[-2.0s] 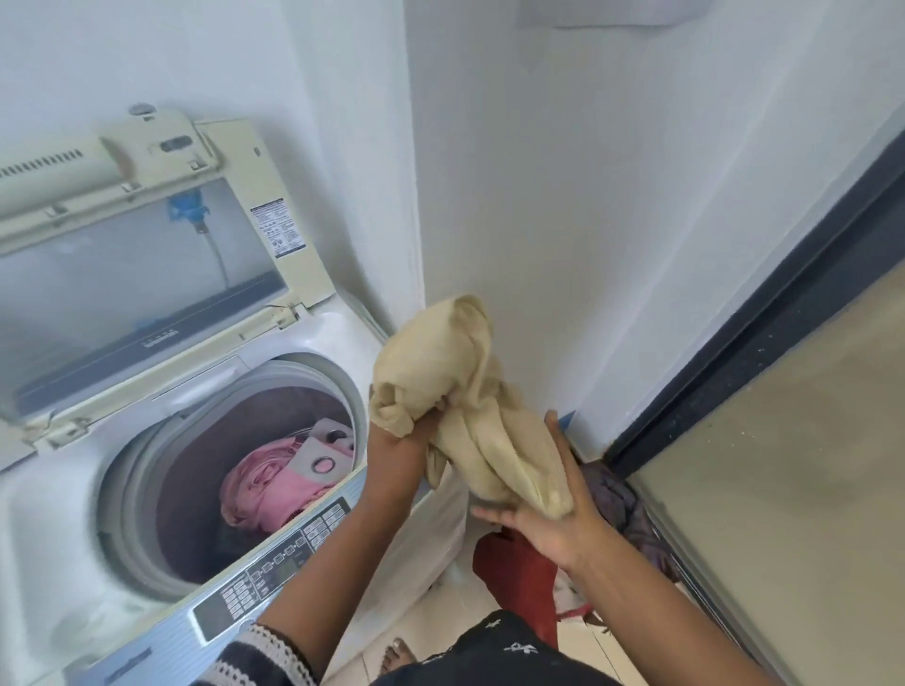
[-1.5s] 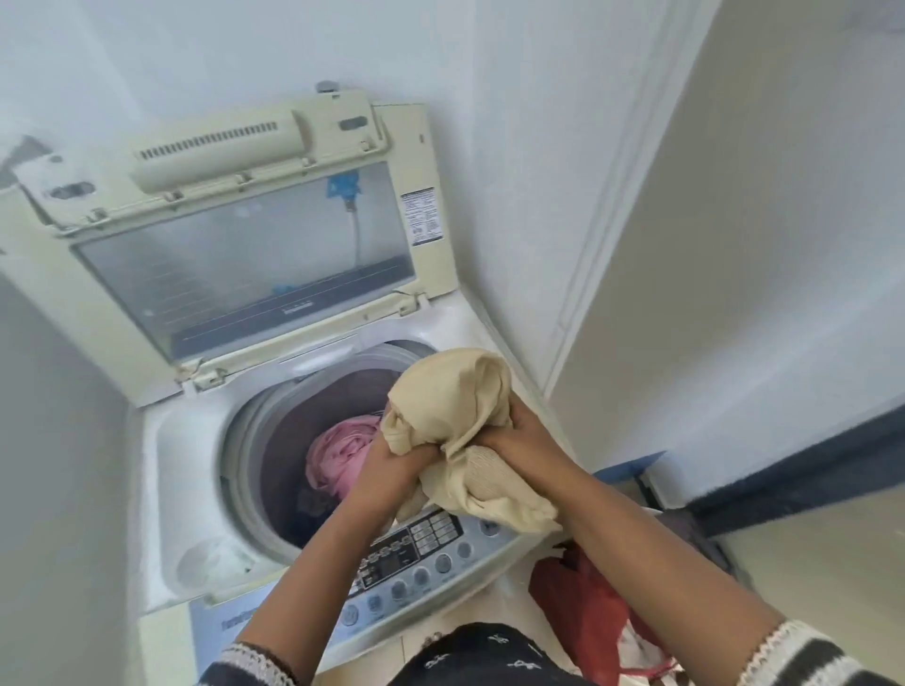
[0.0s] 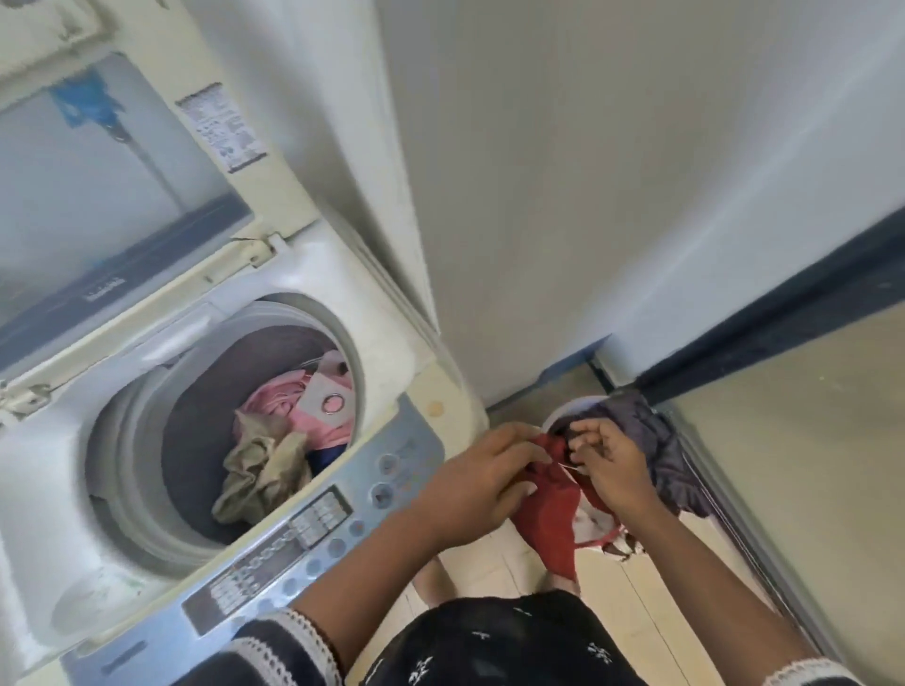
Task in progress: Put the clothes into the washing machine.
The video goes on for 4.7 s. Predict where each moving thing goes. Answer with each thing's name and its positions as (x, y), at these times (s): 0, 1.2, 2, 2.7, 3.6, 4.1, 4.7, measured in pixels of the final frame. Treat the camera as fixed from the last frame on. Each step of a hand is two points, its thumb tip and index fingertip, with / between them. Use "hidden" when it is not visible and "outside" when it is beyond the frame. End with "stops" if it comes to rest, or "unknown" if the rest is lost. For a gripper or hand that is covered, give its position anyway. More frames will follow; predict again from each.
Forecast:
red cloth with white trim: (554, 506) (570, 534) (598, 475) (420, 440) (364, 432) (343, 428) (343, 428)
left hand: (530, 478)/(544, 451) (534, 537)/(538, 501) (537, 473)/(532, 438) (372, 550)/(341, 441) (308, 440)/(308, 427) (563, 505)/(559, 488) (612, 512)/(611, 508)
right hand: (580, 450)/(571, 434) (557, 528)/(558, 516) (676, 483)/(722, 446) (394, 473)/(420, 401) (390, 417)/(379, 402) (618, 493)/(613, 481) (669, 508)/(670, 504)

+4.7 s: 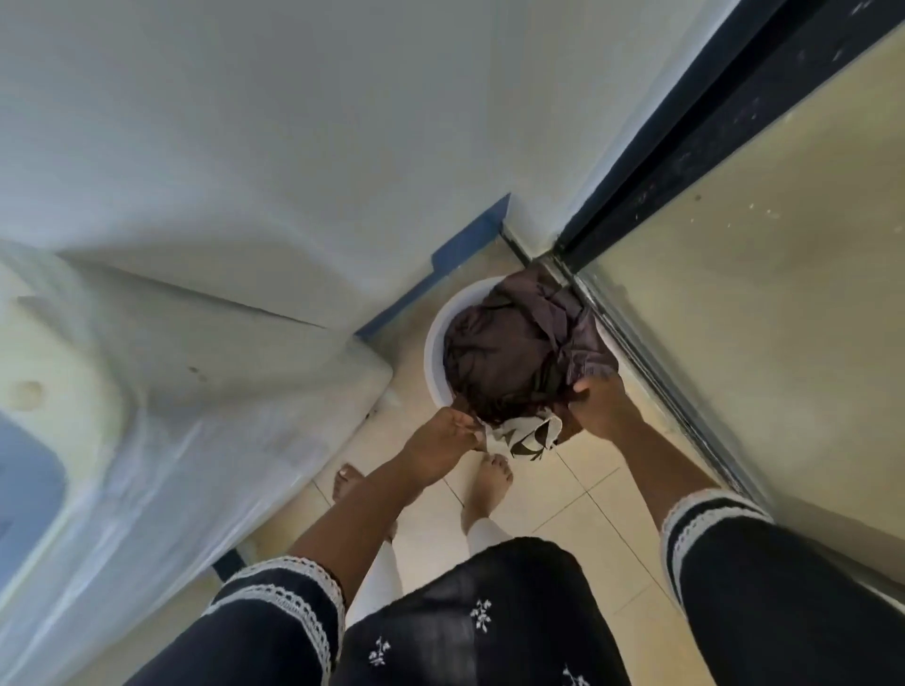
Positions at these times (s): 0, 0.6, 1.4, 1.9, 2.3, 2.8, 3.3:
dark brown curtain: (523, 344) (529, 337) (428, 520) (250, 411) (234, 471) (253, 292) (311, 684)
left hand: (481, 437)/(479, 432) (466, 438)/(460, 432) (388, 475)/(417, 459) outside (330, 523)/(279, 347) unknown
right hand: (569, 405)/(574, 397) (564, 397)/(581, 393) (444, 559)/(440, 455) (501, 448)/(448, 451) unknown

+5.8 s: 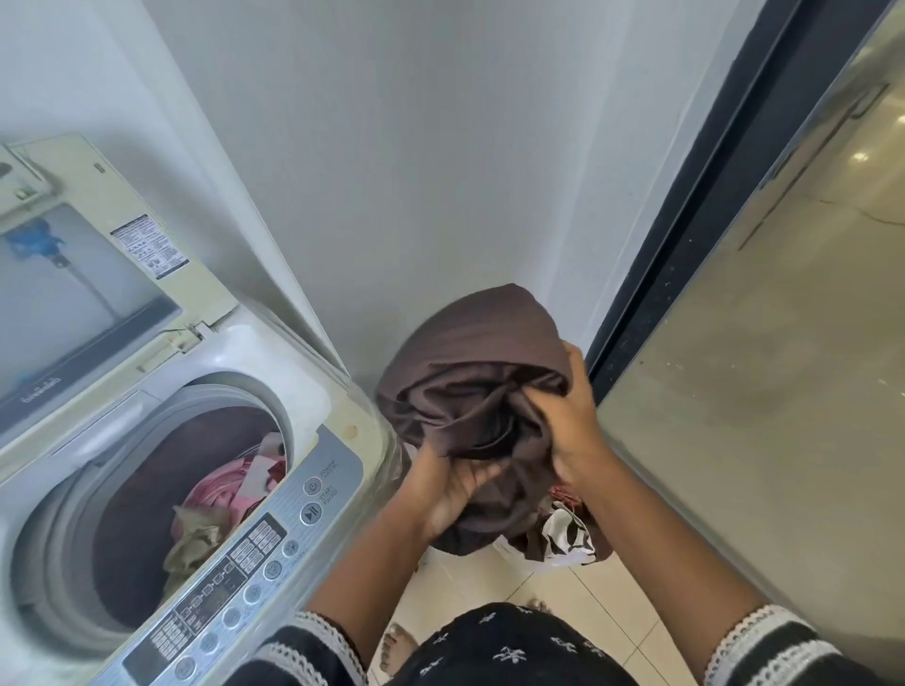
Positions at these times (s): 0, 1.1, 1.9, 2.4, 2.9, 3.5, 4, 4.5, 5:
dark brown curtain: (477, 403) (512, 374) (449, 367) (426, 361) (309, 415) (211, 513) (205, 504) stops
left hand: (467, 415)/(486, 410) (481, 387)/(488, 378) (413, 411)/(417, 413) (399, 433)/(399, 407) (107, 481)/(179, 444) (66, 550)/(71, 567) (153, 511)/(168, 511) (394, 434)/(396, 431) (537, 441)/(536, 438)
right hand: (504, 389)/(535, 341) (521, 402)/(512, 386) (537, 373)/(578, 314) (496, 400)/(473, 389) (314, 442)/(328, 399) (189, 465)/(227, 417) (258, 439)/(249, 428) (468, 413)/(455, 396) (595, 428)/(590, 416)

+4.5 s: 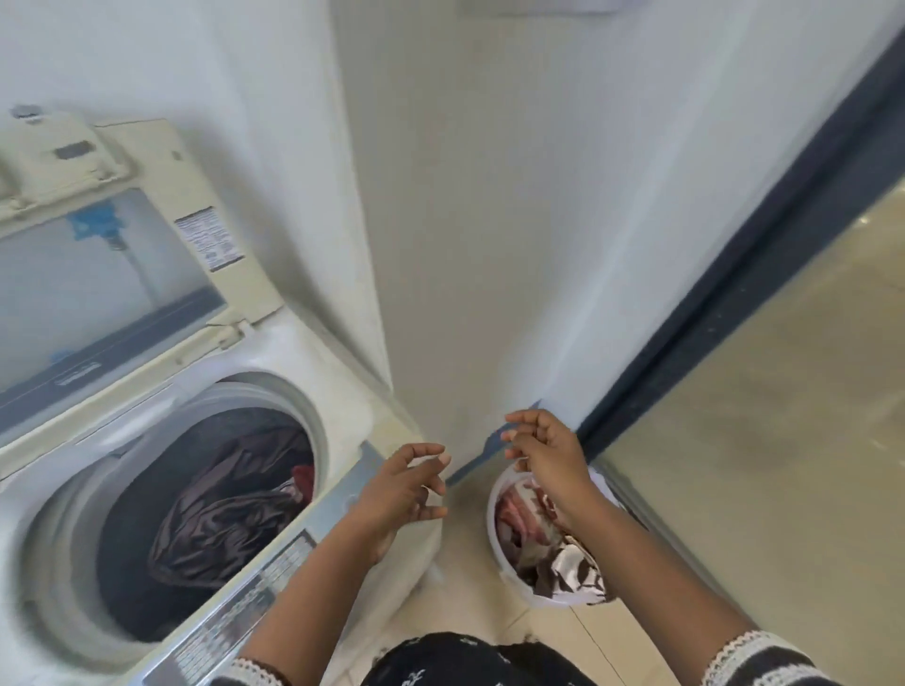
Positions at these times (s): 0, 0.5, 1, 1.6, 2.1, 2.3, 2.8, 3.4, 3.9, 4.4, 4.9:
brown and cream patterned curtain: (566, 566) (566, 566) (566, 566) (565, 581) (549, 576) (565, 564) (577, 537) (555, 479) (557, 483) (557, 469) (569, 461)
left hand: (448, 459)/(446, 455) (583, 478)/(580, 474) (566, 555)/(548, 544) (540, 565)/(532, 555) (555, 580)/(542, 554) (565, 592)/(549, 548) (606, 523)/(597, 491) (521, 424)/(477, 356) (585, 489)/(585, 465) (546, 449)/(472, 414) (533, 431)/(546, 425)
right hand: (518, 443)/(507, 425) (636, 470)/(633, 457) (630, 551)/(628, 545) (585, 611)/(581, 584) (570, 595)/(591, 591) (606, 577)/(616, 578) (607, 484)/(624, 470) (639, 504)/(625, 468) (601, 470)/(596, 377) (613, 469)/(609, 433) (612, 464)/(634, 399)

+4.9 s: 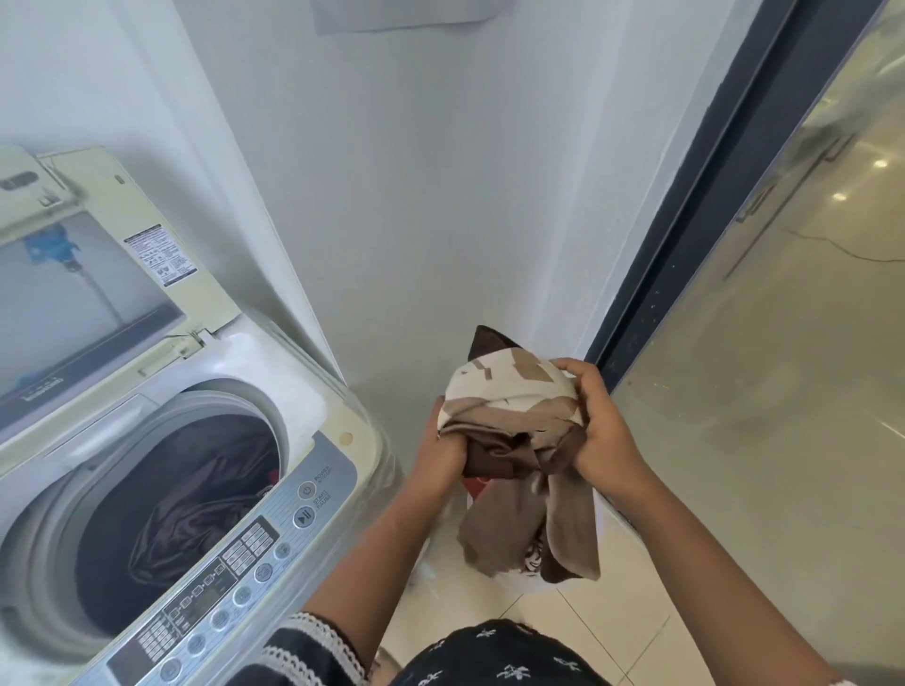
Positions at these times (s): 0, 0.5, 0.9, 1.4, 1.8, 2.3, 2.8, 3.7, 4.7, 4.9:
brown and cream patterned curtain: (519, 438) (517, 447) (486, 434) (514, 437) (469, 433) (498, 433) (474, 450) (459, 411) (503, 435) (458, 418)
left hand: (464, 406)/(478, 400) (495, 442)/(468, 418) (449, 407)/(437, 383) (512, 481)/(495, 435) (442, 409)/(442, 389) (487, 486)/(446, 414) (426, 466)/(427, 417) (464, 444)/(435, 402) (477, 463)/(412, 375) (420, 428)/(376, 386)
right hand: (531, 428)/(543, 366) (527, 440)/(544, 367) (482, 461)/(492, 345) (530, 440)/(546, 373) (471, 469)/(505, 354) (530, 442)/(531, 383) (505, 481)/(506, 371) (479, 457)/(460, 357) (488, 456)/(471, 393) (485, 450)/(509, 342)

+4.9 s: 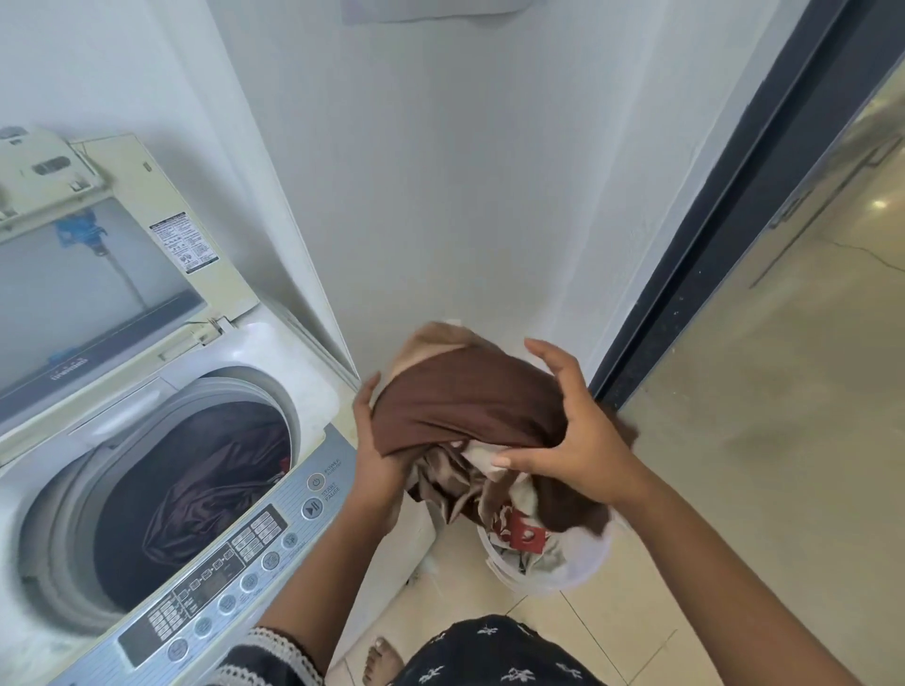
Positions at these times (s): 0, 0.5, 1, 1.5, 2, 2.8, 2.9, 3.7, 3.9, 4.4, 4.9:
brown and cream patterned curtain: (470, 417) (447, 398) (285, 429) (225, 470) (255, 443) stops
red patterned curtain with eyelets: (520, 532) (520, 532) (520, 532) (520, 532) (520, 532) (520, 532) (520, 532) (520, 532) (520, 532) (514, 509) (554, 517)
left hand: (431, 427)/(389, 382) (427, 447)/(403, 407) (214, 490)/(168, 453) (117, 521)/(102, 501) (158, 503)/(163, 493) (368, 440)/(369, 422) (403, 441)/(404, 424) (522, 444)/(518, 437) (514, 460)/(511, 454) (513, 490)/(512, 486) (537, 528)/(522, 471)
right hand: (496, 454)/(525, 344) (455, 439)/(449, 420) (263, 468)/(283, 401) (165, 471)/(219, 419) (223, 473)/(227, 459) (455, 435)/(458, 424) (486, 428)/(486, 416) (598, 416)/(596, 409) (578, 446)/(576, 440) (526, 503)/(529, 500) (529, 505)/(549, 515)

